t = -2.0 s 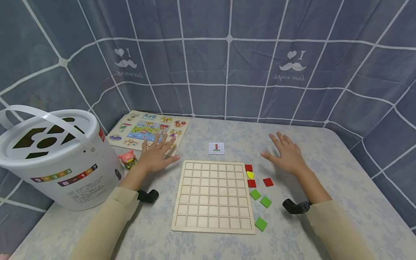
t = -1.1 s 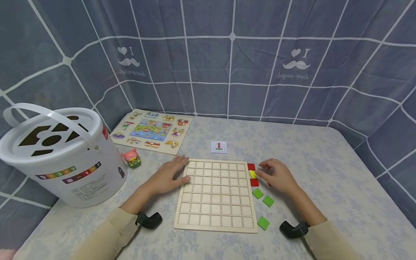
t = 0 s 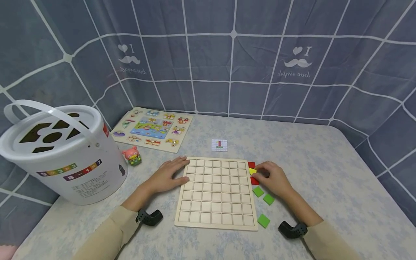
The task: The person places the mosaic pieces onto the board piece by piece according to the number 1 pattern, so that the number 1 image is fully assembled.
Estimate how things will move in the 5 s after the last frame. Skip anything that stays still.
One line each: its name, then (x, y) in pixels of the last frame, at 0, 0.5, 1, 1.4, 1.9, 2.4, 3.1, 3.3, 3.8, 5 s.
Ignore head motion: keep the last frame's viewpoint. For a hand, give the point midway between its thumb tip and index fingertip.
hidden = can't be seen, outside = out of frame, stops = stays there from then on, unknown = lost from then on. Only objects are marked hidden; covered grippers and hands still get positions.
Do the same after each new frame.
yellow mosaic piece: (252, 171) (252, 172) (252, 172) (252, 170) (246, 174) (239, 174) (226, 170) (223, 169) (216, 167) (210, 170)
right hand: (252, 174) (251, 174) (251, 174) (251, 173) (246, 176) (237, 175) (223, 171) (218, 170) (212, 170) (206, 169)

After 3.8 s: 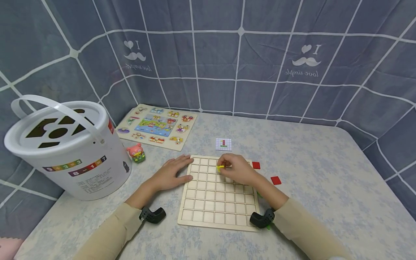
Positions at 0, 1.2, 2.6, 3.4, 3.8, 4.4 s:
yellow mosaic piece: (220, 167) (214, 170) stops
right hand: (216, 169) (210, 168) (207, 171) (207, 170) (214, 166) (237, 159)

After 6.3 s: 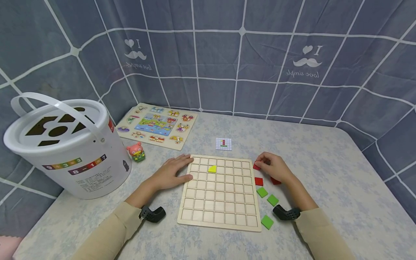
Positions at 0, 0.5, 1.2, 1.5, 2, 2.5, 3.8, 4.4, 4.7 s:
red square mosaic piece: (257, 166) (257, 165) (253, 163) (249, 164) (238, 167) (226, 171) (220, 170) stops
right hand: (254, 164) (255, 161) (250, 160) (246, 160) (234, 164) (221, 168) (217, 166) stops

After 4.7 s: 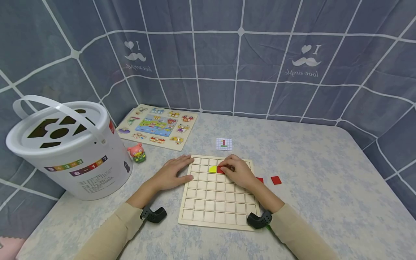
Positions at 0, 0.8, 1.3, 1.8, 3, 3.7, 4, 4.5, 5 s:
right hand: (217, 168) (221, 167) (237, 165) (254, 164) (276, 181) (275, 179) (276, 180) (279, 178) (274, 176)

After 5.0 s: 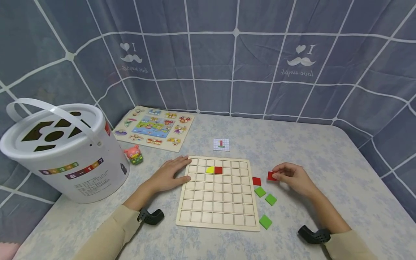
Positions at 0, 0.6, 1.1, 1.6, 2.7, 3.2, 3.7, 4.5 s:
red square mosaic piece: (272, 176) (258, 175) (247, 173) (237, 172) (219, 177) stops
right hand: (271, 175) (257, 174) (246, 172) (234, 171) (217, 176) stops

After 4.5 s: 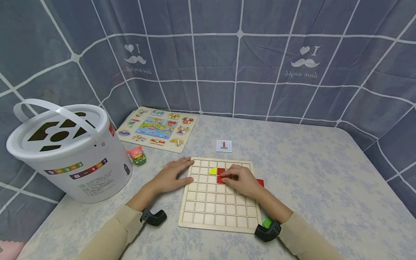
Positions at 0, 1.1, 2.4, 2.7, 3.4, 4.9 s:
right hand: (219, 179) (230, 175) (257, 178) (256, 182) (257, 183) (251, 179)

